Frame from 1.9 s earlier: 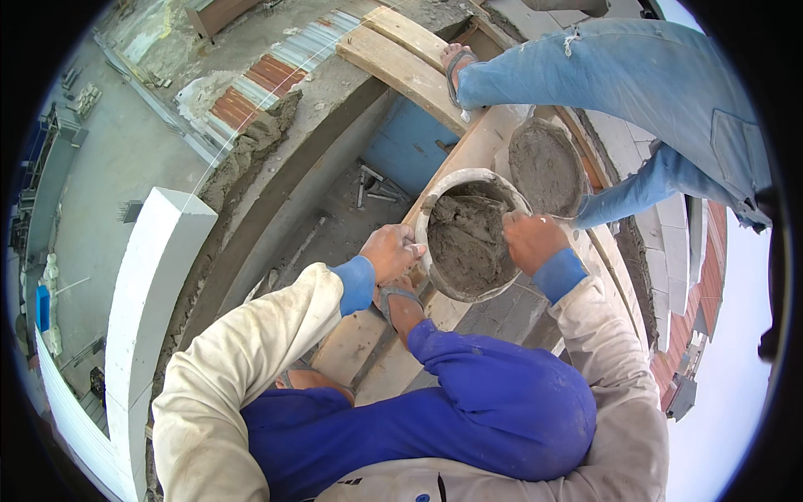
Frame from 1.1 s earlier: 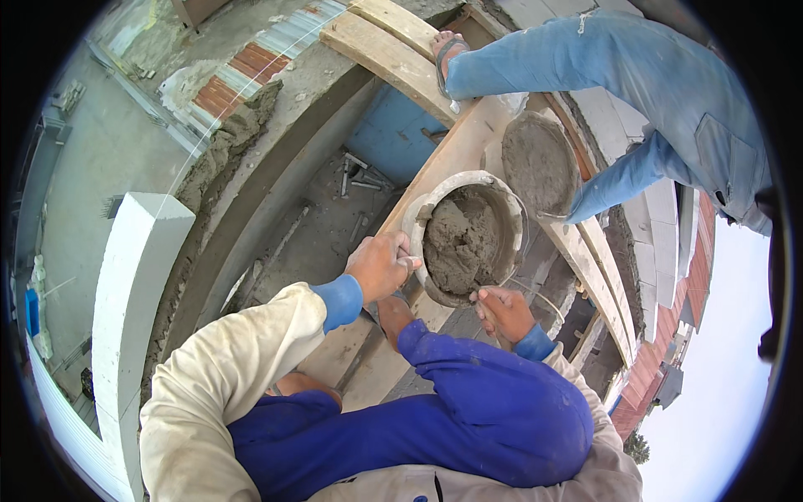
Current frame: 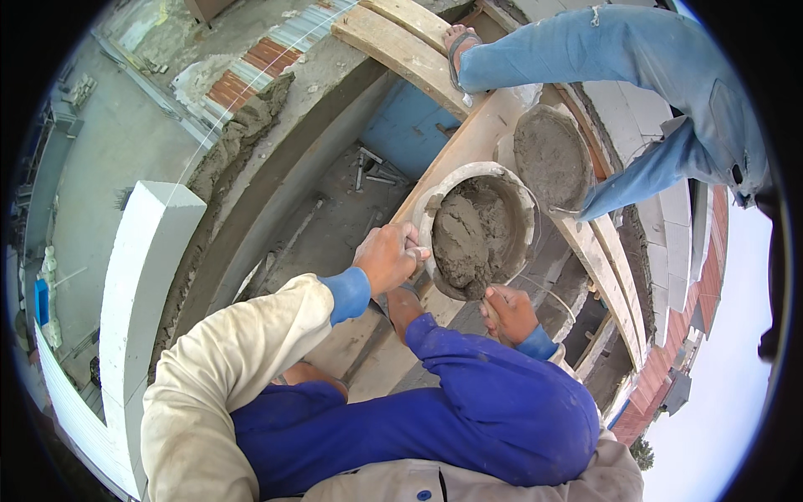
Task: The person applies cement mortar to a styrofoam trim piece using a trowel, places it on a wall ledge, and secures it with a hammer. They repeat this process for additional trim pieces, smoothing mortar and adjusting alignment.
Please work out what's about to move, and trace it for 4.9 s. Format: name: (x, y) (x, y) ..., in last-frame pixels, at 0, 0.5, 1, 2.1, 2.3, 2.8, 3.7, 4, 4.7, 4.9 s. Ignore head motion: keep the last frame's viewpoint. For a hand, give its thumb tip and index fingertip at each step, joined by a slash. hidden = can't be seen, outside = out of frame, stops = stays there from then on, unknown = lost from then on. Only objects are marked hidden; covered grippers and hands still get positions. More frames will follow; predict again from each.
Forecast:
steel trowel with wooden handle: (476, 269) (514, 216) (349, 95) (298, 47) (327, 20) (288, 54) (496, 214) (523, 219) (484, 284) (483, 257)
white mortar bucket: (477, 231) (477, 233) (471, 241) (512, 203) (463, 236) (481, 232) (478, 231) (479, 232) (480, 252) (473, 245)
left hand: (424, 252)/(414, 246) (428, 250)/(420, 248) (430, 249)/(422, 250) (425, 265)/(423, 261) (422, 259)/(430, 257) (443, 264)/(440, 259) (426, 254)/(420, 253) (426, 255)/(418, 253) (445, 249)/(432, 248) (427, 234)/(418, 238)
right hand: (488, 288)/(488, 311) (542, 257)/(536, 277) (364, 114)/(364, 131) (306, 61)/(306, 66) (348, 31)/(356, 31) (322, 57)/(327, 54) (519, 255)/(521, 247) (542, 266)/(548, 258) (498, 304)/(496, 314) (505, 304)/(515, 292)

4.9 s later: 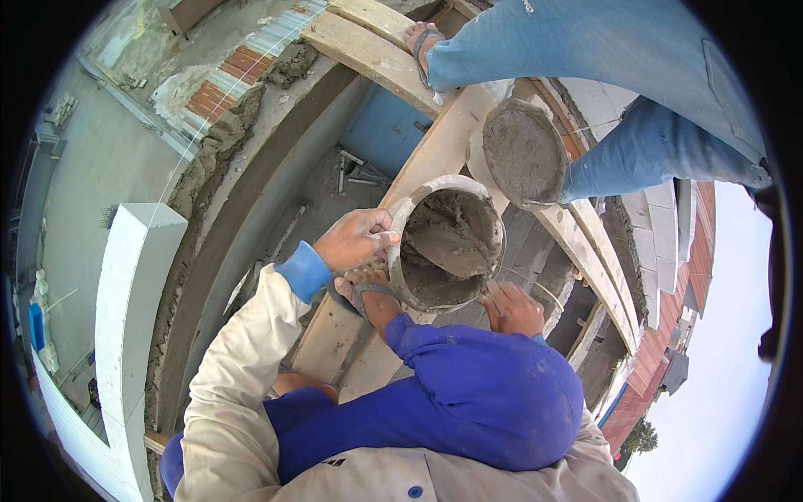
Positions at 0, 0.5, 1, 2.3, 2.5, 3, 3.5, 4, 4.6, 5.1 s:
steel trowel with wooden handle: (459, 255) (538, 238) (582, 232) (450, 256) (492, 243) (442, 279) (448, 174) (280, 64) (275, 53) (277, 54)
white mortar bucket: (447, 243) (439, 237) (437, 238) (439, 244) (436, 243) (441, 252) (434, 243) (444, 242) (443, 239) (422, 250)
left hand: (400, 237)/(392, 240) (389, 231)/(380, 234) (391, 228)/(378, 232) (390, 232)/(381, 237) (389, 232)/(380, 237) (403, 241)/(393, 243) (404, 248)/(379, 240) (408, 272)/(384, 237) (414, 275)/(387, 228) (409, 280)/(389, 240)
right hand: (484, 300)/(493, 287) (534, 300)/(543, 286) (523, 283)/(523, 274) (484, 300)/(490, 290) (512, 289)/(517, 275) (472, 302)/(479, 317) (505, 178)/(519, 197) (318, 58)/(325, 58) (311, 54)/(316, 48) (293, 68)/(305, 70)

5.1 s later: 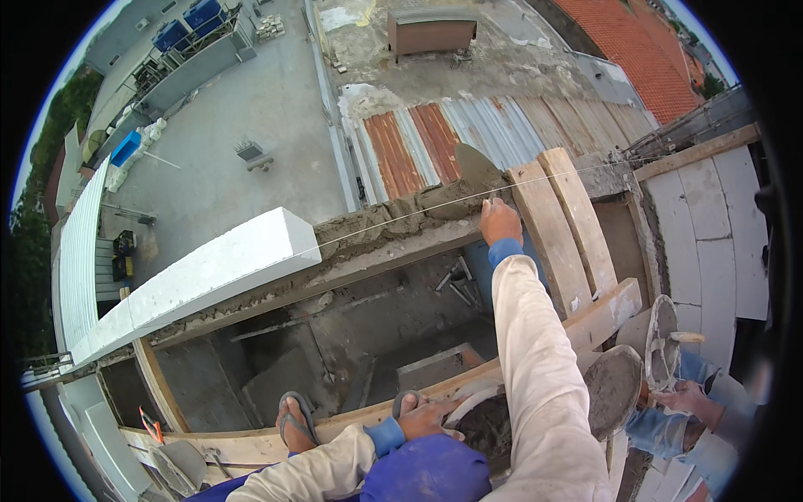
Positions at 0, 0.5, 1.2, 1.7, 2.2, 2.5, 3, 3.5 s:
steel trowel with wooden handle: (482, 176) (516, 158) (429, 197) (490, 162) (372, 206) (348, 210) (578, 425) (518, 424)
white mortar bucket: (483, 424) (487, 424) (496, 423) (502, 422) (499, 423) (475, 412) (503, 426) (523, 410)
left hand: (458, 439)/(465, 399) (460, 438)/(469, 395) (452, 426)/(468, 404) (468, 435)/(474, 393) (471, 436)/(478, 396) (472, 430)/(479, 390) (467, 420)/(481, 394) (487, 412)/(501, 380)
right hand: (487, 201)/(494, 207) (509, 191)/(517, 197) (427, 230)/(438, 232) (508, 182)/(512, 185) (392, 218)/(398, 220) (375, 242)/(387, 241) (567, 473)/(569, 478) (527, 457)/(533, 461)

